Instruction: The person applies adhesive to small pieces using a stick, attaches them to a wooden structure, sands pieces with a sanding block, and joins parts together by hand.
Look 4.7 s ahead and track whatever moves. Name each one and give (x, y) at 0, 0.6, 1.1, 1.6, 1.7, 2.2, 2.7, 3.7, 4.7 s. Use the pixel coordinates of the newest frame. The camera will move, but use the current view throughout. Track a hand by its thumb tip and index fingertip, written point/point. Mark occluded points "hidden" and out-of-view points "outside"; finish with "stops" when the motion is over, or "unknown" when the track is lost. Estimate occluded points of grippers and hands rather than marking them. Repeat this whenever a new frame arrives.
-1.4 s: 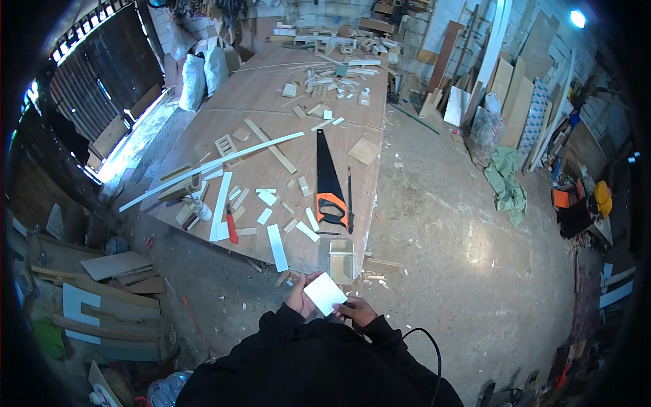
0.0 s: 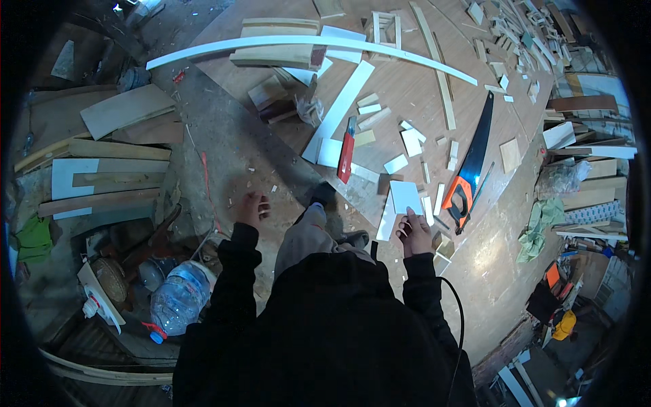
white square panel: (406, 197) (388, 167) stops
left hand: (256, 191)/(259, 195) (319, 185)/(320, 190) (421, 233)/(415, 234) (429, 327)/(428, 324) (428, 338)/(428, 335) (452, 339)/(450, 335) (506, 314)/(503, 312) (558, 246)/(554, 248) (582, 173)/(579, 170)
right hand: (411, 210)/(409, 218) (376, 183)/(373, 182) (427, 266)/(423, 264) (430, 340)/(429, 339) (429, 344)/(427, 343) (451, 342)/(455, 344) (508, 319)/(511, 319) (569, 255)/(569, 253) (586, 174)/(587, 171)

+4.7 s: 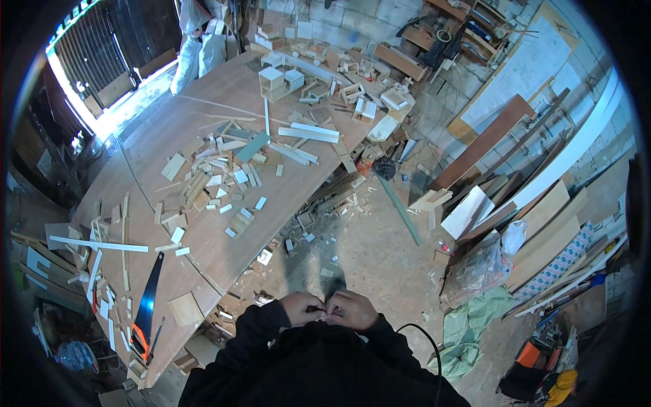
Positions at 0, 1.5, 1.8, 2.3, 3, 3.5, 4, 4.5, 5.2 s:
green and gray sanding block: (252, 147) (252, 147) (252, 147) (257, 150) (218, 178) (212, 196) (217, 194) (218, 191) (229, 196)
left hand: (322, 316)/(322, 311) (254, 206)/(256, 214) (232, 200)/(231, 198) (217, 215)/(217, 215) (216, 203)/(213, 203) (218, 198)/(221, 199) (223, 201)/(225, 201) (224, 201)/(230, 198) (231, 201)/(236, 204)
right hand: (326, 318)/(335, 310) (269, 196)/(274, 191) (258, 180)/(259, 184) (253, 162)/(251, 170) (239, 196)/(242, 200) (232, 205)/(238, 203) (229, 201)/(235, 201) (227, 202)/(226, 205) (242, 205)/(240, 204)

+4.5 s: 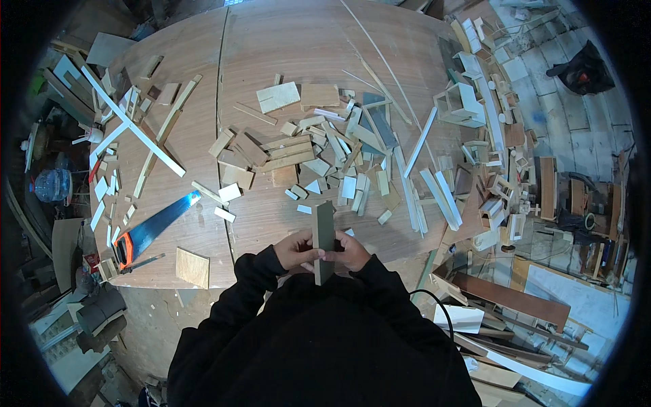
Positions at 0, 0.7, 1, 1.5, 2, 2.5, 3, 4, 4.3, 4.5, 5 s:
green and gray sanding block: (323, 242) (330, 247) (328, 252) (317, 250) (322, 239) (325, 258) (354, 259) (368, 249) (352, 255) (352, 256) (343, 255)
left hand: (321, 252)/(328, 241) (329, 263)/(329, 256) (326, 266)/(325, 259) (313, 259)/(321, 252) (331, 261)/(332, 257) (322, 244)/(319, 229) (345, 261)/(348, 245) (326, 255)/(348, 244) (327, 262)/(323, 256) (329, 265)/(325, 259) (322, 260)/(317, 252)
right hand: (323, 256)/(316, 239) (333, 257)/(331, 248) (329, 259)/(330, 248) (327, 259)/(324, 245) (329, 261)/(332, 239) (337, 260)/(333, 245) (356, 248)/(364, 233) (409, 242)/(407, 227) (378, 250)/(376, 244) (377, 254)/(376, 250) (372, 252)/(372, 246)

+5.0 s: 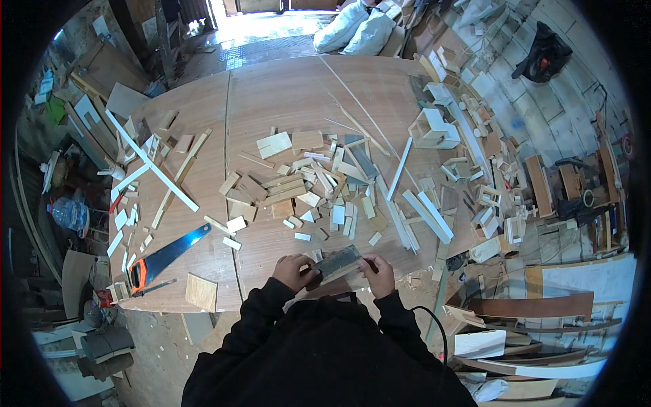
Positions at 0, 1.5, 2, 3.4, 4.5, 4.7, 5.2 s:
green and gray sanding block: (334, 267) (354, 247) stops
left hand: (315, 273)/(311, 266) (304, 277)/(301, 267) (335, 281)/(336, 279) outside outside stops
right hand: (360, 262)/(361, 258) (373, 265)/(371, 266) (372, 274)/(368, 271) (396, 291)/(390, 286) (420, 316)/(413, 310) (423, 320)/(417, 313) (424, 321)/(418, 314)

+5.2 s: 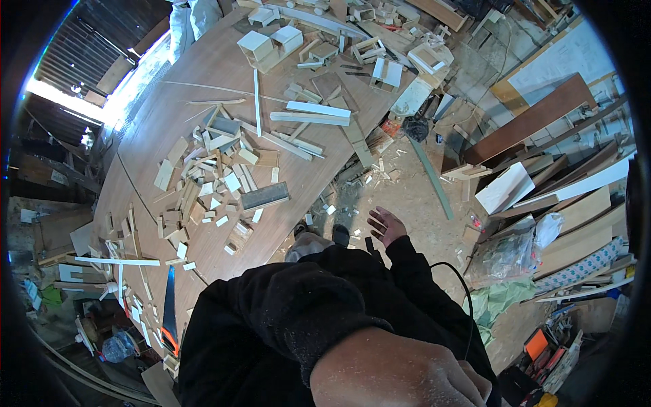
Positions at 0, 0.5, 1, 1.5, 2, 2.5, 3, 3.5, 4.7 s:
left hand: outside (379, 256)/(378, 270) (276, 277)/(278, 277) (280, 391)/(289, 388) outside outside outside outside (139, 377)/(138, 380)
right hand: (386, 212)/(377, 208) (377, 218)/(368, 216) (340, 209)/(334, 209) (284, 295)/(281, 292) (287, 376)/(288, 373) (268, 389)/(270, 388) outside/(240, 406) outside (141, 370)/(140, 366)

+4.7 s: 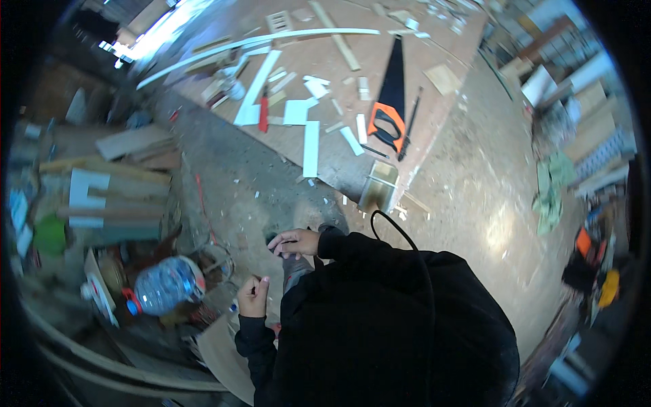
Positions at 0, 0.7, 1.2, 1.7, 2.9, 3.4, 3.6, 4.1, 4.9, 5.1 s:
left hand: (264, 280)/(258, 292) (215, 185)/(246, 207) (256, 180)/(230, 214) (259, 171)/(278, 210) (316, 217)/(313, 231) (304, 202)/(302, 204) (295, 175)/(294, 179) (305, 176)/(308, 179) (307, 162)/(310, 167) (304, 159)/(306, 162)
right hand: (279, 249)/(270, 248) (223, 209)/(239, 175) (212, 235)/(223, 220) (250, 212)/(262, 195) (284, 216)/(290, 204) (266, 194)/(273, 181) (263, 173)/(272, 162) (287, 160)/(304, 153) (288, 143)/(306, 135) (283, 137)/(300, 129)

